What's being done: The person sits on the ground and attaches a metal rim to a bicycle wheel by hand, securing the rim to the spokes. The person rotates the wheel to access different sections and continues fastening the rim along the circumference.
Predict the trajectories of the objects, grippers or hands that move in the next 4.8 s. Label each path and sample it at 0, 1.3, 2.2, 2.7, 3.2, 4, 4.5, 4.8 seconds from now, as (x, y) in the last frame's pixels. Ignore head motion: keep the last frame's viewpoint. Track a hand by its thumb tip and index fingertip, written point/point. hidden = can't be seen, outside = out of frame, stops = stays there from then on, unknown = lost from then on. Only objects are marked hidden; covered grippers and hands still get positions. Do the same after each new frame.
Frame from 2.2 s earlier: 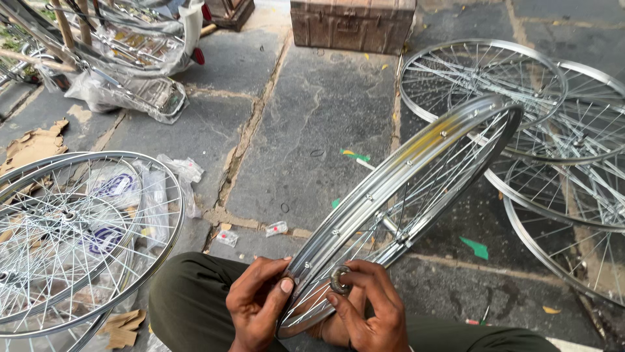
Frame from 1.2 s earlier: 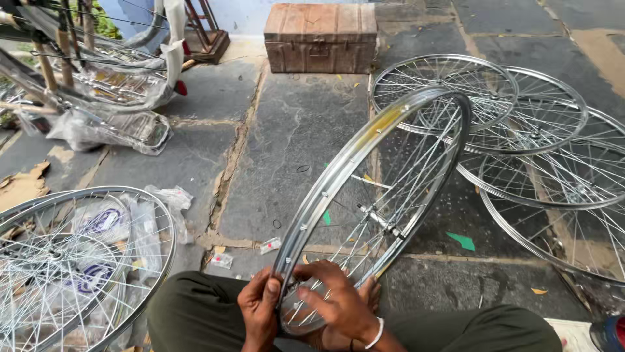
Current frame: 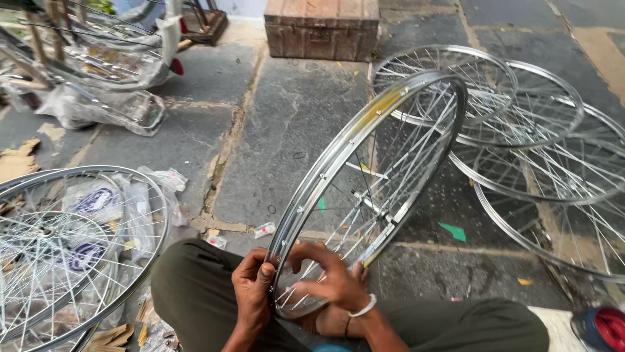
silver spoked bicycle wheel with yellow mark: (369, 198) (361, 200) (348, 200) (338, 200) (332, 206) (335, 208) (338, 202) (341, 199)
small round metal spoke wrench: hidden (301, 252) (291, 257) hidden hidden (272, 264) (279, 245) (284, 247)
left hand: (269, 263)/(276, 261) (279, 249)/(276, 250) (275, 245)/(277, 252) (270, 268)/(275, 250) (263, 257)/(276, 248) (252, 263)/(248, 280) (252, 253)/(254, 248) (254, 254)/(259, 248)
right hand: (291, 289)/(287, 263) (307, 270)/(303, 260) (301, 276)/(291, 256) (296, 271)/(295, 259) (288, 270)/(286, 253) (282, 266)/(273, 259) (272, 255)/(276, 234) (273, 252)/(284, 233)

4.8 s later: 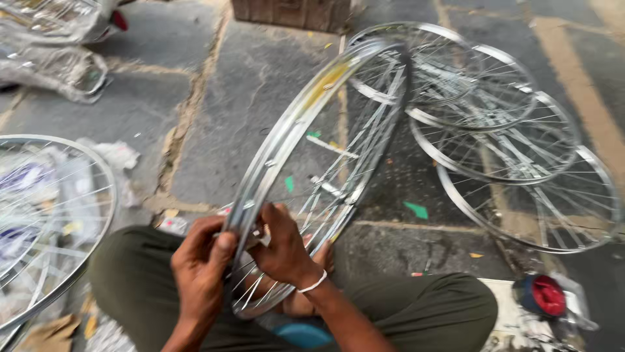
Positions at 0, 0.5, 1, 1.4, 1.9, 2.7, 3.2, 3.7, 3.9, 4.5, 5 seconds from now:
silver spoked bicycle wheel with yellow mark: (320, 182) (325, 178) (331, 178) (319, 185) (328, 182) (319, 189) (324, 188) (326, 195) (317, 190) (317, 188) (311, 193)
small round metal spoke wrench: (258, 231) (256, 240) (264, 236) hidden hidden hidden hidden hidden (310, 222) (252, 255) (245, 261)
left hand: (225, 239)/(231, 233) (238, 236)/(240, 232) (238, 236)/(239, 231) (226, 233)/(228, 238) (244, 252)/(244, 235) (246, 244)/(247, 251) (219, 237)/(243, 242) (252, 226)/(248, 228) (260, 207)/(253, 236) (230, 257)/(216, 280) (225, 257)/(228, 269)
right hand: (246, 236)/(258, 216) (253, 253)/(255, 240) (262, 243)/(256, 212) (250, 269)/(242, 235) (265, 239)/(267, 210) (268, 261)/(264, 235) (267, 246)/(260, 237) (271, 242)/(272, 229) (300, 233)/(317, 216) (249, 267)/(256, 244) (251, 284)/(241, 265)

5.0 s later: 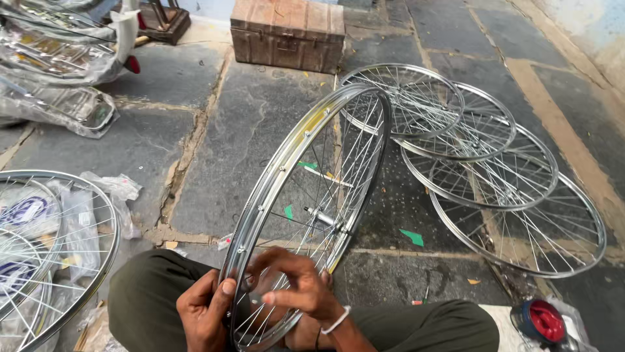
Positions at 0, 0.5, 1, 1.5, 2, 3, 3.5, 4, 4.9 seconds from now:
silver spoked bicycle wheel with yellow mark: (311, 215) (308, 220) (302, 226) (295, 233) (296, 227) (305, 214) (298, 222) (296, 225) (312, 208)
left hand: (229, 280)/(231, 292) (238, 277)/(223, 303) (235, 284)/(226, 306) (239, 282)/(226, 310) (236, 282)/(234, 299) (230, 277)/(238, 290) (231, 280)/(241, 298) (207, 269)/(223, 279) (220, 281)/(214, 276)
right hand: (255, 305)/(246, 286) (254, 288)/(251, 266) (253, 284)/(260, 268) (264, 306)/(255, 298) (262, 295)/(254, 255) (269, 275)/(258, 266) (264, 286)/(273, 252) (250, 287)/(246, 276) (241, 308)/(238, 276)

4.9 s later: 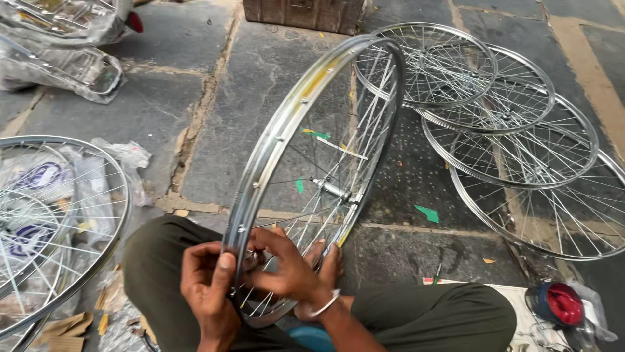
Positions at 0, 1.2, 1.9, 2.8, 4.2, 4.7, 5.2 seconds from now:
silver spoked bicycle wheel with yellow mark: (319, 184) (315, 184) (307, 206) (312, 195) (310, 195) (309, 197) (310, 201)
left hand: (224, 256)/(219, 251) (231, 260)/(228, 257) (232, 281)/(234, 268) (241, 246)/(241, 272) (230, 275)/(234, 259) (235, 274)/(241, 266) (236, 275)/(235, 259)
right hand: (246, 282)/(244, 251) (255, 271)/(250, 241) (269, 289)/(251, 252) (279, 248)/(280, 233) (266, 269)/(264, 245) (260, 276)/(263, 261) (266, 286)/(257, 251)

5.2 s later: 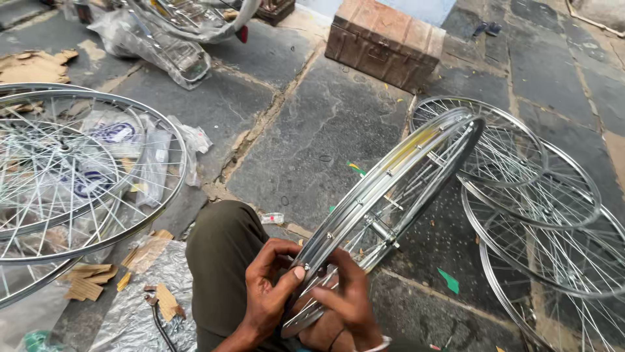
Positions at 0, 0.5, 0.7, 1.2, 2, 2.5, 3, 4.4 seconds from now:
silver spoked bicycle wheel with yellow mark: (382, 225) (382, 223) (383, 225) (383, 224) (393, 211) (392, 221) (383, 223) (376, 228)
left hand: (299, 269)/(299, 255) (300, 272)/(303, 266) (299, 269)/(300, 258) (320, 240)/(301, 264) (306, 251)/(299, 243) (320, 281)/(302, 252) (323, 282)/(305, 246) (317, 279)/(304, 248)
right hand: (316, 289)/(318, 254) (315, 277)/(327, 258) (317, 295)/(315, 260) (339, 250)/(348, 236) (316, 271)/(315, 239) (315, 273)/(321, 247) (330, 284)/(318, 244) (323, 270)/(322, 252)

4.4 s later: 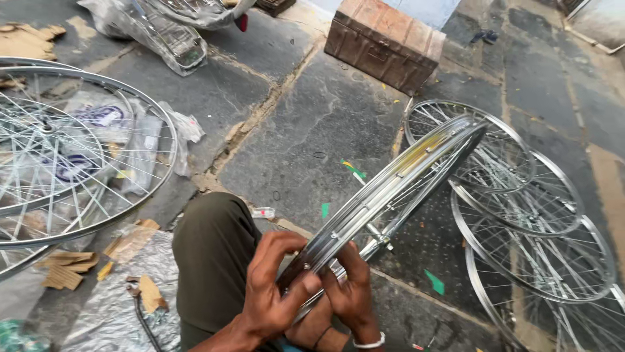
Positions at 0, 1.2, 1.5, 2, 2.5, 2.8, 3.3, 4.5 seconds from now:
silver spoked bicycle wheel with yellow mark: (378, 227) (380, 227) (382, 220) stops
left hand: (318, 277)/(305, 245) (303, 258)/(281, 281) (303, 258)/(286, 280) (302, 254)/(279, 276) (298, 253)/(294, 258) (301, 252)/(303, 267) (300, 253)/(296, 252) (306, 254)/(298, 243)
right hand: (322, 268)/(321, 249) (325, 271)/(321, 263) (316, 268)/(320, 250) (322, 261)/(315, 250) (311, 264)/(312, 250) (316, 263)/(316, 248) (316, 262)/(319, 245) (315, 265)/(329, 252)

